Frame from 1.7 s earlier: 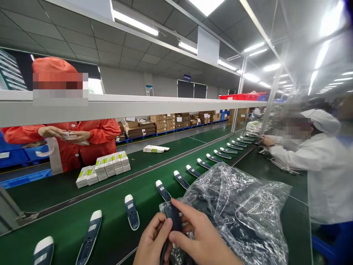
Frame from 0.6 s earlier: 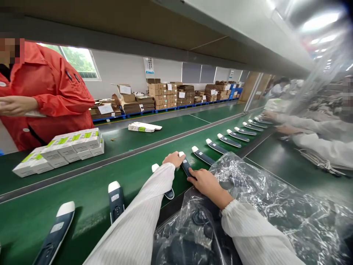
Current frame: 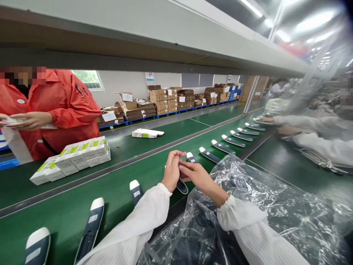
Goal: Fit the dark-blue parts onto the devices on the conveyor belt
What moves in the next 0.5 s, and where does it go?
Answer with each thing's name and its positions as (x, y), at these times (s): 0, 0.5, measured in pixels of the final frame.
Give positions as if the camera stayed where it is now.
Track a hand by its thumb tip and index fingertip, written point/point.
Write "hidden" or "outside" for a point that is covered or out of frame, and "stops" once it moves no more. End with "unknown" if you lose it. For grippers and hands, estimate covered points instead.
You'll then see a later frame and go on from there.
left hand: (177, 156)/(181, 155) (199, 185)/(201, 159)
right hand: (180, 165)/(177, 162) (189, 167)/(186, 172)

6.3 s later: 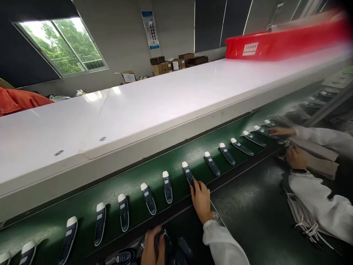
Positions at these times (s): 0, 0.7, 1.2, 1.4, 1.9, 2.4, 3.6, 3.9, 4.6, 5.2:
dark-blue cover: (191, 179) (196, 169) (186, 167) stops
dark-blue cover: hidden hidden (173, 226) (161, 229) (166, 185) (172, 182) (202, 170) (210, 166) stops
dark-blue cover: hidden hidden hidden hidden hidden hidden hidden hidden (145, 247) (172, 184)
left hand: (163, 239)/(165, 226) (186, 164)/(184, 164) (177, 249)/(178, 236) outside/(173, 242) (173, 180)/(171, 174) (179, 176)/(172, 168) (177, 176)/(175, 174) (155, 193)/(152, 184) outside/(146, 256) (175, 176)/(171, 168)
right hand: (193, 186)/(193, 180) (195, 183)/(193, 177) (174, 235)/(170, 252) (171, 235)/(168, 246) (174, 201)/(173, 194) (180, 201)/(179, 192) (180, 193)/(180, 188) (168, 223)/(163, 211) (157, 240)/(151, 234) (175, 190)/(176, 182)

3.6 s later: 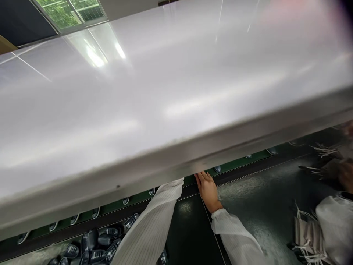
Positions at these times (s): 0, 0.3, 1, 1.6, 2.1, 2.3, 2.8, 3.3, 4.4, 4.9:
dark-blue cover: (248, 163) (262, 161) stops
dark-blue cover: hidden hidden (166, 220) (192, 166) (199, 164) (209, 166) stops
dark-blue cover: hidden hidden hidden hidden hidden hidden (195, 181) (201, 169) (223, 170) (223, 170)
dark-blue cover: hidden hidden hidden hidden hidden hidden hidden hidden (206, 203) (202, 173)
left hand: (196, 157)/(192, 154) (174, 174)/(170, 164) (171, 238)/(164, 222) (192, 156)/(188, 148) (195, 157)/(189, 147) (184, 158)/(177, 149) (187, 159)/(180, 152) (193, 156)/(187, 149) (191, 158)/(185, 150) (198, 156)/(192, 148)
right hand: (198, 175)/(197, 169) (185, 200)/(181, 189) (174, 211)/(168, 205) (192, 171)/(193, 163) (193, 178)/(194, 168) (178, 209)/(174, 199) (194, 185)/(187, 183) (199, 176)/(195, 167) (196, 199)/(192, 197) (201, 176)/(197, 167)

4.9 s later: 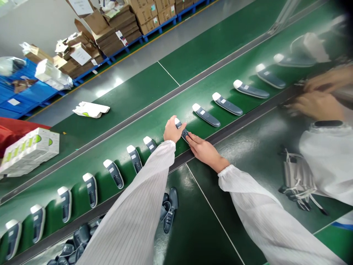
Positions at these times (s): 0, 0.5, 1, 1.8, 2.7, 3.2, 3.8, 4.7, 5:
dark-blue cover: (186, 135) (195, 128) (233, 103) stops
dark-blue cover: hidden hidden (172, 190) (297, 58) stops
dark-blue cover: hidden hidden hidden hidden (174, 142) (183, 131) (263, 77) stops
dark-blue cover: hidden hidden hidden hidden hidden hidden (164, 215) (183, 127) (207, 89)
blue device with white tip: hidden hidden hidden hidden (143, 141) (143, 141) (168, 139) (181, 124) (220, 87)
left hand: (185, 123)/(177, 116) (193, 118)/(182, 107) (172, 135)/(165, 125) (168, 124)/(158, 114) (179, 129)/(172, 121) (187, 125)/(178, 116) (176, 131)/(168, 121) (188, 121)/(181, 114) (177, 120)/(168, 109)
right hand: (191, 144)/(186, 136) (194, 143)/(191, 133) (180, 187)/(172, 186) (158, 177)/(159, 167) (181, 148)/(181, 142) (189, 140)/(187, 133) (180, 216)/(172, 203) (189, 138)/(189, 130) (175, 187)/(166, 176)

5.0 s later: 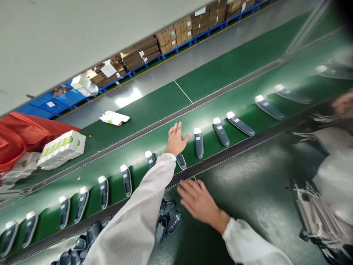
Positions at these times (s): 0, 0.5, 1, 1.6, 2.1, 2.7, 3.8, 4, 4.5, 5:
dark-blue cover: hidden (186, 193) (195, 150) (203, 145) (208, 140) (215, 144) stops
dark-blue cover: hidden hidden hidden hidden hidden (166, 255) (193, 150) (193, 149) (243, 122) (243, 122)
dark-blue cover: hidden hidden hidden hidden hidden hidden (132, 231) (127, 234) (131, 227) (181, 162)
left hand: (190, 134)/(182, 124) (183, 192)/(187, 186) (189, 139)/(184, 131) (201, 138)/(198, 132) (168, 209)/(176, 193) (188, 208)/(196, 204) (169, 214)/(174, 205) (167, 203)/(169, 197) (173, 204)/(176, 198) (156, 214)/(158, 202)
right hand: (183, 198)/(176, 186) (184, 200)/(181, 191) (197, 156)/(197, 148) (205, 153)/(203, 146) (210, 146)/(208, 139) (189, 201)/(183, 197) (203, 152)/(203, 146) (205, 148)/(204, 144) (185, 207)/(179, 193) (197, 165)/(197, 157)

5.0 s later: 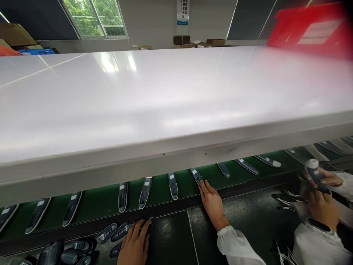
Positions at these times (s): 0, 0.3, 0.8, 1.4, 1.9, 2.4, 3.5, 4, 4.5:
dark-blue cover: (200, 181) (214, 177) (231, 168) (256, 173) stops
dark-blue cover: hidden (165, 215) (215, 209) (214, 176) (215, 175) (217, 174) (240, 176) stops
dark-blue cover: hidden hidden hidden (164, 228) (151, 235) (171, 224) (206, 179) (217, 181) (217, 181)
dark-blue cover: hidden hidden hidden hidden hidden hidden (174, 217) (186, 213) (198, 181)
left hand: (147, 235)/(151, 221) (159, 226)/(161, 217) (189, 214)/(183, 208) (155, 233)/(157, 216) (142, 244)/(141, 233) (164, 225)/(162, 222) (178, 220)/(176, 216) (188, 231)/(184, 211) (147, 264)/(151, 244)
right hand: (200, 189)/(201, 181) (211, 185)/(209, 177) (220, 177)/(219, 170) (206, 187)/(203, 177) (212, 183)/(211, 176) (215, 180)/(215, 175) (203, 184)/(204, 178) (189, 218)/(187, 200) (199, 186)/(198, 179)

